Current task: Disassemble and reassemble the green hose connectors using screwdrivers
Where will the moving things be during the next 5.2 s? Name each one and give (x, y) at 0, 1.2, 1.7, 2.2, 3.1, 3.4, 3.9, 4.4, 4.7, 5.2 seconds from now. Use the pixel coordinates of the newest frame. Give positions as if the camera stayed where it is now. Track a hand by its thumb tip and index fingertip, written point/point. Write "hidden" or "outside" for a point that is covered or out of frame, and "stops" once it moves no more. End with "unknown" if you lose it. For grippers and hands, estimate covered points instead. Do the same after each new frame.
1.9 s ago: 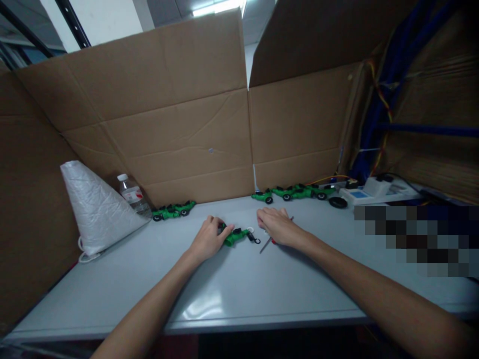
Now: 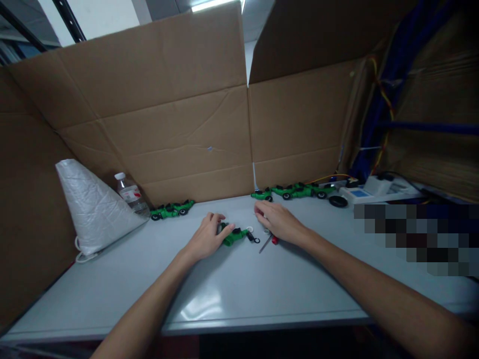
purple-handled screwdriver: (269, 238) (269, 238) (269, 238) (269, 238) (269, 238) (271, 233) (275, 238) (270, 236) (255, 206) (248, 212)
left hand: (232, 226)/(228, 221) (244, 240)/(240, 237) (242, 240)/(239, 237) (242, 240)/(238, 235) (242, 234)/(242, 235) (242, 234)/(240, 234) (241, 233)/(239, 235) (241, 235)/(241, 234) stops
right hand: (258, 214)/(257, 216) (242, 234)/(240, 236) (240, 235)/(239, 240) (242, 232)/(238, 236) (269, 215)/(273, 213) (268, 222)/(277, 219) (266, 224)/(269, 219) (264, 217)/(264, 218) (261, 196)/(255, 193) (258, 204)/(256, 203)

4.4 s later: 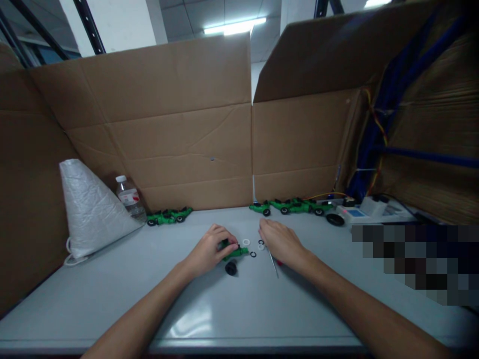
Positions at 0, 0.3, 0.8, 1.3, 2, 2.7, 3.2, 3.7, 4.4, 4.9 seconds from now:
purple-handled screwdriver: (269, 251) (251, 221) (236, 227) (243, 236) (263, 228) (260, 227) (251, 222) (232, 217) (252, 214) (251, 215)
right hand: (263, 231)/(263, 232) (262, 210)/(255, 206) (259, 218)/(256, 216) (253, 224)/(250, 220) (253, 226)/(251, 220) (253, 226)/(247, 220) (255, 220)/(245, 216) (233, 220)/(238, 216) (241, 215)/(239, 218) (241, 215)/(233, 220)

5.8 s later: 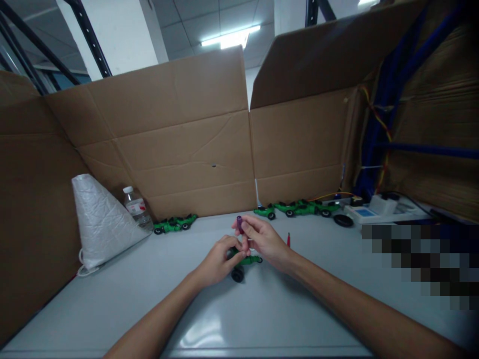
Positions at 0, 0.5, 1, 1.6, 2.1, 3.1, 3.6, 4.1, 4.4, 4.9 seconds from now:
right hand: (241, 224)/(237, 227) (236, 231)/(239, 229) (236, 233)/(239, 230) (241, 224)/(238, 225) (236, 228)/(237, 228) (239, 228)/(233, 218) (247, 219)/(237, 224) (244, 221)/(238, 229) (245, 221)/(251, 225) (242, 227)/(241, 215)

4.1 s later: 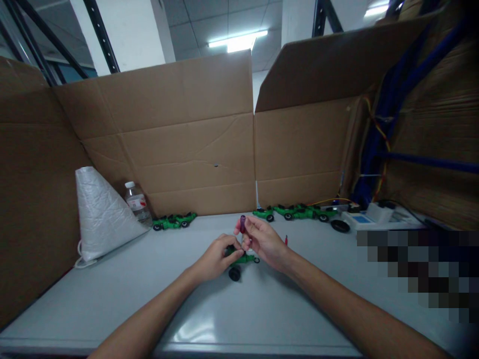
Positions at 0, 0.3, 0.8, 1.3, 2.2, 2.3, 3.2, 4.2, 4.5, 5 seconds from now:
right hand: (245, 220)/(239, 229) (246, 221)/(251, 225) (243, 226)/(242, 215) (243, 223)/(242, 223) (244, 219)/(236, 217) (243, 220)/(235, 219) (239, 221)/(234, 220) (237, 223)/(234, 229) (240, 224)/(239, 230) (237, 228)/(246, 236)

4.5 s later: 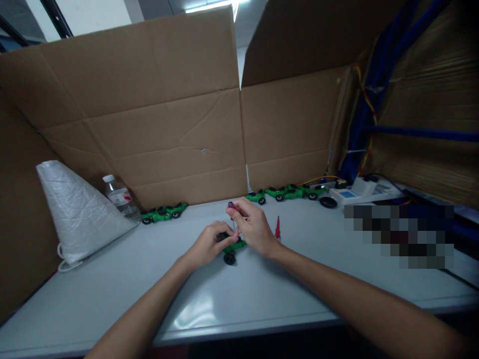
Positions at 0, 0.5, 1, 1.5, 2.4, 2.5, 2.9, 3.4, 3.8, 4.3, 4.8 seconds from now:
green toy car body: (231, 243) (229, 245) (231, 246) (230, 242) (232, 240) (231, 241) (231, 242) (227, 239) (221, 236) stops
purple-handled screwdriver: (232, 211) (234, 215) (232, 215) (232, 211) (235, 211) (236, 210) (229, 211) (240, 211) (252, 207) (247, 208) (245, 210)
left hand: (238, 239)/(237, 243) (240, 242)/(238, 244) (239, 241)/(239, 245) (238, 239)/(237, 243) (237, 236)/(237, 239) (238, 237)/(236, 239) (237, 238)/(234, 242) (233, 235)/(231, 237) (228, 230)/(224, 232) (223, 226)/(219, 226) (223, 226)/(219, 228)
right hand: (230, 210)/(230, 216) (227, 215)/(237, 222) (231, 212)/(227, 214) (232, 208)/(227, 210) (234, 204)/(226, 206) (233, 204)/(229, 206) (225, 211)/(223, 210) (236, 206)/(239, 209) (247, 198)/(249, 203) (241, 205)/(244, 207) (239, 207)/(243, 209)

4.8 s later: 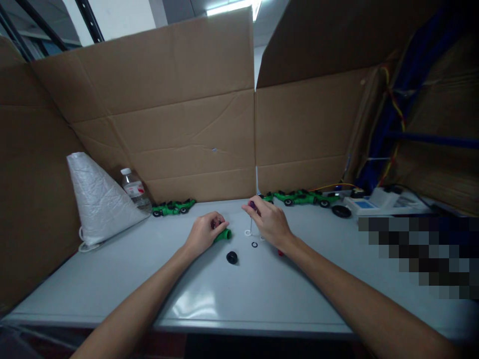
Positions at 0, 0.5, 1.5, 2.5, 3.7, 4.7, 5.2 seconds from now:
purple-handled screwdriver: (251, 209) (251, 210) (248, 211) (252, 208) (252, 209) (270, 201) hidden
left hand: (228, 223)/(224, 226) (229, 224)/(227, 227) (229, 223)/(229, 228) (223, 217)/(222, 221) (225, 218)/(225, 223) (224, 216)/(227, 218) (237, 253)/(237, 234)
right hand: (245, 206)/(249, 209) (244, 208)/(248, 212) (243, 210)/(244, 215) (247, 206)/(248, 211) (247, 206)/(248, 211) (261, 208)/(266, 206) (264, 214)/(267, 205)

